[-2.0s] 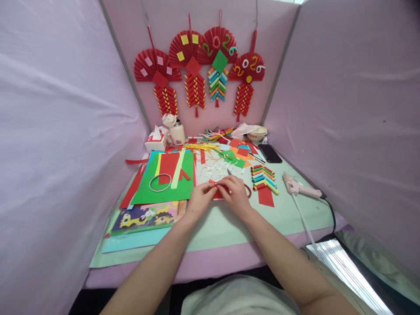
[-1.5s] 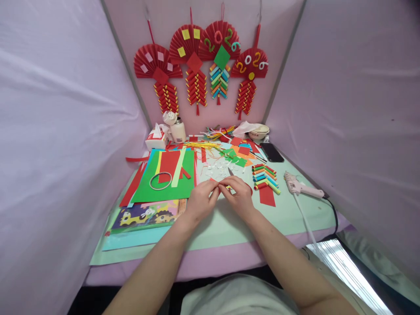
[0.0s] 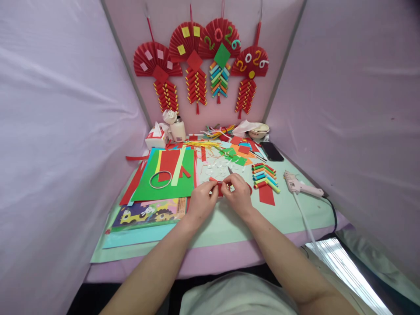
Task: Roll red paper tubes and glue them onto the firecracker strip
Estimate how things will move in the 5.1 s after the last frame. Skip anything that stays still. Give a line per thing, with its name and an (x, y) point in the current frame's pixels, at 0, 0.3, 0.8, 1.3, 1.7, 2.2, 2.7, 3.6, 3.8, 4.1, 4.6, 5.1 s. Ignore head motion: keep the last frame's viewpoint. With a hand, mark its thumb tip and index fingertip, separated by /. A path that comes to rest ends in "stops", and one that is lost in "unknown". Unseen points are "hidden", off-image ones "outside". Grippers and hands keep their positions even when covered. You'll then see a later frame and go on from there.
small red paper rectangle: (219, 189) (219, 189) (219, 189) (208, 180) (207, 179) (208, 179) (205, 176) (215, 184) (215, 185) (215, 184) stops
thin yellow paper trim: hidden hidden hidden hidden hidden (231, 172) (223, 176) (217, 174) (217, 175) (223, 178) (217, 172) (215, 177)
left hand: (217, 187)/(221, 184) (217, 188)/(221, 184) (217, 187)/(221, 184) (203, 177)/(204, 176) (201, 176)/(202, 176) (203, 176)/(202, 176) (202, 175)/(207, 169) (211, 179)/(214, 175) (211, 180)/(215, 175) (211, 179)/(211, 177) (209, 178)/(209, 177) (214, 183)/(214, 179)
right hand: (225, 183)/(224, 187) (222, 184)/(220, 185) (226, 184)/(225, 187) (241, 162)/(239, 163) (230, 172)/(234, 176) (235, 174)/(236, 177) (227, 178)/(229, 180) (222, 183)/(218, 175) (222, 183)/(219, 176) (223, 181)/(222, 180) (228, 173)/(227, 174) (217, 179)/(215, 182)

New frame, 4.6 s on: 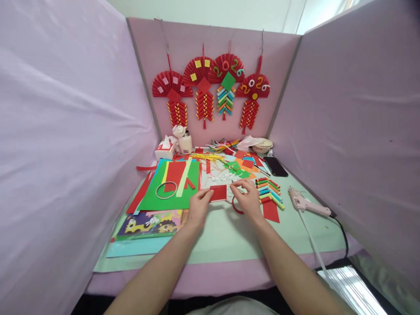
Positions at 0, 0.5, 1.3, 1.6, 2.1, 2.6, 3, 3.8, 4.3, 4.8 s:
thin yellow paper trim: (222, 185) (220, 190) (221, 191) (221, 191) (221, 190) (221, 188) (223, 188) (223, 190) (221, 193) (221, 190)
left hand: (214, 191)/(214, 189) (219, 195)/(219, 191) (220, 196)/(222, 192) (220, 197)/(223, 192) (220, 196)/(223, 192) (215, 192)/(218, 189) (216, 193)/(220, 190) (219, 193)/(220, 194) (221, 194)/(220, 194) (216, 190)/(219, 191)
right hand: (232, 186)/(231, 187) (222, 192)/(220, 195) (221, 192)/(222, 195) (222, 192)/(223, 196) (222, 192)/(226, 196) (228, 189)/(228, 189) (232, 187)/(232, 189) (232, 189)/(233, 190) (227, 192)/(231, 188) (231, 188)/(235, 185)

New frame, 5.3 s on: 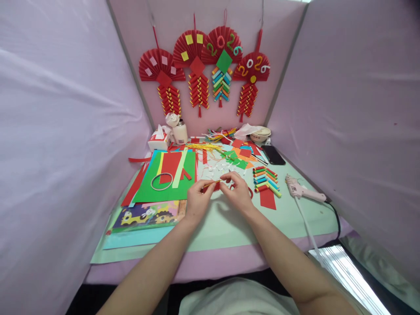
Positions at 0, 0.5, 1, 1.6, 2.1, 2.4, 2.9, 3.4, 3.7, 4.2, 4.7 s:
thin yellow paper trim: (214, 182) (215, 186) (205, 179) (212, 186) (219, 181) (219, 182) (207, 176) (216, 192) (218, 197) stops
left hand: (215, 184)/(216, 183) (217, 188)/(221, 187) (208, 179)/(207, 177) (218, 185)/(218, 185) (216, 183)/(220, 182) (217, 183)/(218, 184) (209, 179)/(208, 179) (214, 181)/(215, 179) (215, 184)/(213, 183) (215, 186)/(216, 183) (217, 189)/(222, 186)
right hand: (224, 184)/(222, 180) (224, 184)/(224, 186) (231, 176)/(227, 177) (221, 184)/(222, 178) (228, 179)/(230, 174) (226, 180)/(228, 175) (220, 185)/(221, 184) (225, 179)/(223, 180) (223, 182)/(221, 177) (221, 183)/(219, 182) (220, 185)/(218, 184)

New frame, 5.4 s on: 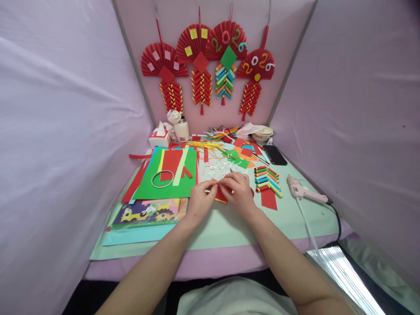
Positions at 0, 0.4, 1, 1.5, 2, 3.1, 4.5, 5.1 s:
small red paper rectangle: (220, 193) (220, 194) (220, 195) (220, 195) (219, 195) (220, 196) (213, 187) (213, 181)
thin yellow paper trim: (220, 201) (220, 202) (219, 203) (219, 203) (219, 203) (218, 204) (211, 196) (213, 189)
left hand: (216, 186)/(221, 184) (216, 186)/(221, 185) (215, 187)/(221, 185) (215, 186)/(221, 185) (215, 187)/(221, 186) (216, 188)/(222, 187) (206, 179)/(209, 179) (208, 177)/(207, 177)
right hand: (222, 184)/(220, 184) (222, 185)/(217, 184) (221, 186)/(217, 185) (222, 186)/(217, 185) (221, 186)/(217, 185) (222, 185)/(220, 186) (234, 176)/(231, 177) (229, 158)/(225, 156)

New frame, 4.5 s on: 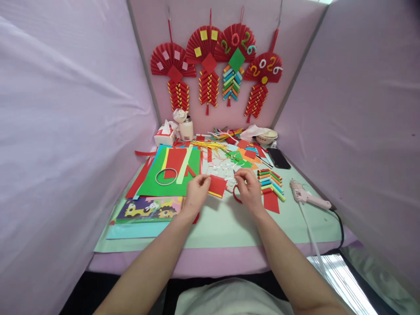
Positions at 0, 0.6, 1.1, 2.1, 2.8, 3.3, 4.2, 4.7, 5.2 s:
short yellow paper strip: hidden hidden hidden (206, 121) (225, 167) (222, 175) hidden hidden hidden
right hand: (239, 176)/(236, 177) (233, 159)/(229, 157) (214, 137)/(215, 138) (207, 122)/(206, 123) (228, 168)/(225, 168) (225, 176)/(223, 175) (213, 137)/(210, 137) (205, 141)/(206, 139) (204, 141)/(206, 140)

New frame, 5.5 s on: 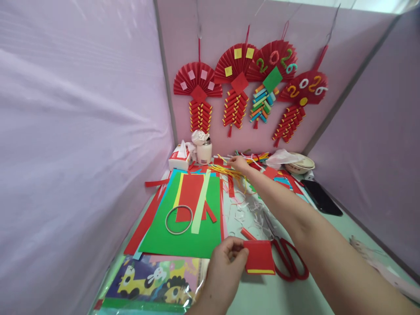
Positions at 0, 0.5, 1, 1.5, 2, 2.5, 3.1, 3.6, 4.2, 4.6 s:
small red paper rectangle: (259, 257) (260, 258) (262, 260) (261, 258) (262, 260) (263, 262) (260, 258) (271, 266) (253, 240) (255, 242)
thin yellow paper trim: (261, 271) (263, 274) (265, 276) (263, 274) (264, 276) (265, 279) (263, 275) (276, 284) (260, 255) (263, 257)
long yellow paper strip: (223, 158) (245, 139) (239, 168) hidden hidden hidden hidden hidden hidden hidden
bunch of yellow and orange paper strips: hidden hidden hidden (236, 164) (239, 161) (243, 153) (250, 178) hidden hidden hidden
left hand: (248, 250)/(249, 250) (252, 251)/(250, 250) (253, 250)/(250, 249) (251, 249)/(249, 249) (252, 251)/(249, 250) (254, 252)/(251, 251) (252, 252)/(248, 248) (261, 265)/(259, 256) (242, 251)/(239, 239) (245, 245)/(240, 236)
right hand: (227, 162)/(228, 161) (245, 144)/(242, 146) (239, 171)/(239, 173) (238, 169)/(235, 171) (237, 158)/(238, 159) (241, 152)/(242, 155) (254, 172)/(255, 174) (270, 251)/(261, 249) (269, 249)/(263, 250) (268, 257)/(260, 233)

